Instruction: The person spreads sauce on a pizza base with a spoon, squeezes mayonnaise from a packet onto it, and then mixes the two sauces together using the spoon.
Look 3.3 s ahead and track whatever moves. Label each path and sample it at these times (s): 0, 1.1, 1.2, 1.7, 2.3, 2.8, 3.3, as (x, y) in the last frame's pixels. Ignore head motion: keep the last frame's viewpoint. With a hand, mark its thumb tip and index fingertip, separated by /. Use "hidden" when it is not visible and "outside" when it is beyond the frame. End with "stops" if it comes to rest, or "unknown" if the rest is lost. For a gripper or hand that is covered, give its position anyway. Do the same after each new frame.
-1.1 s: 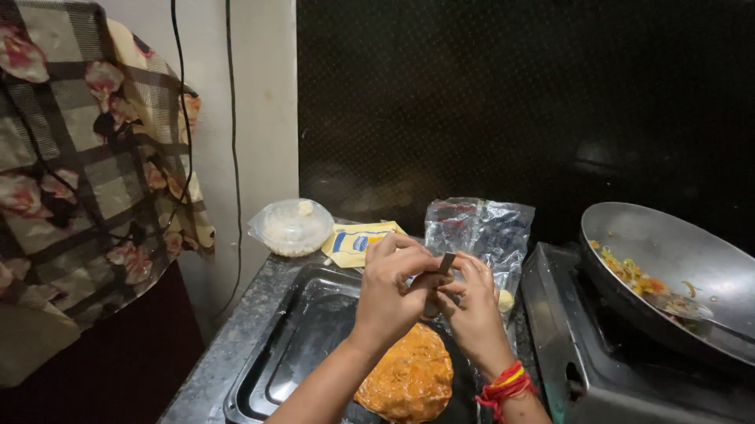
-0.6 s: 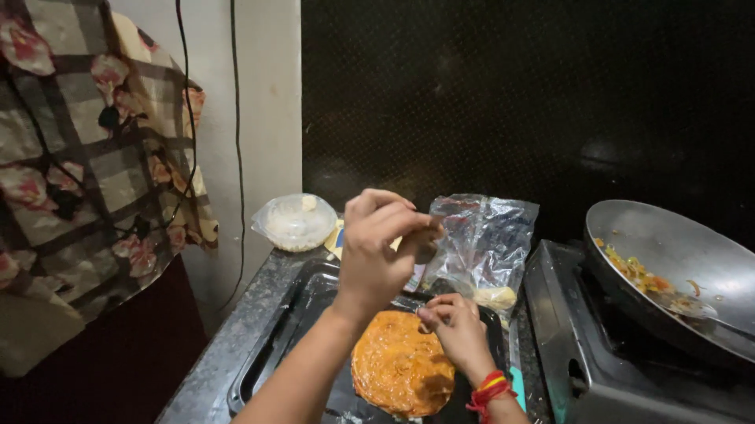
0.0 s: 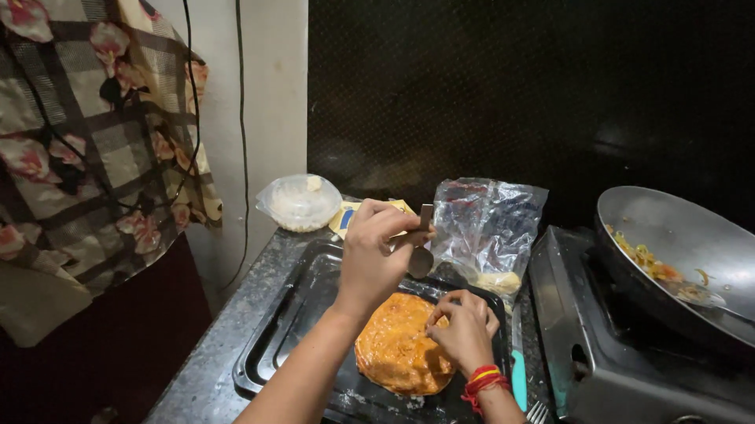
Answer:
metal spoon: (422, 243) (430, 258) (430, 259) (429, 262) (432, 266) (495, 224) (611, 202)
left hand: (415, 237)/(418, 224) (427, 253)/(431, 241) (429, 253)/(431, 242) (430, 257)/(434, 245) (432, 261)/(434, 250) (498, 239)/(494, 231) (514, 183)/(505, 170)
right hand: (429, 331)/(432, 326) (442, 337)/(447, 336) (442, 330)/(447, 338) (446, 335)/(446, 340) (447, 341)/(457, 326) (517, 224)/(512, 204) (629, 157)/(624, 154)

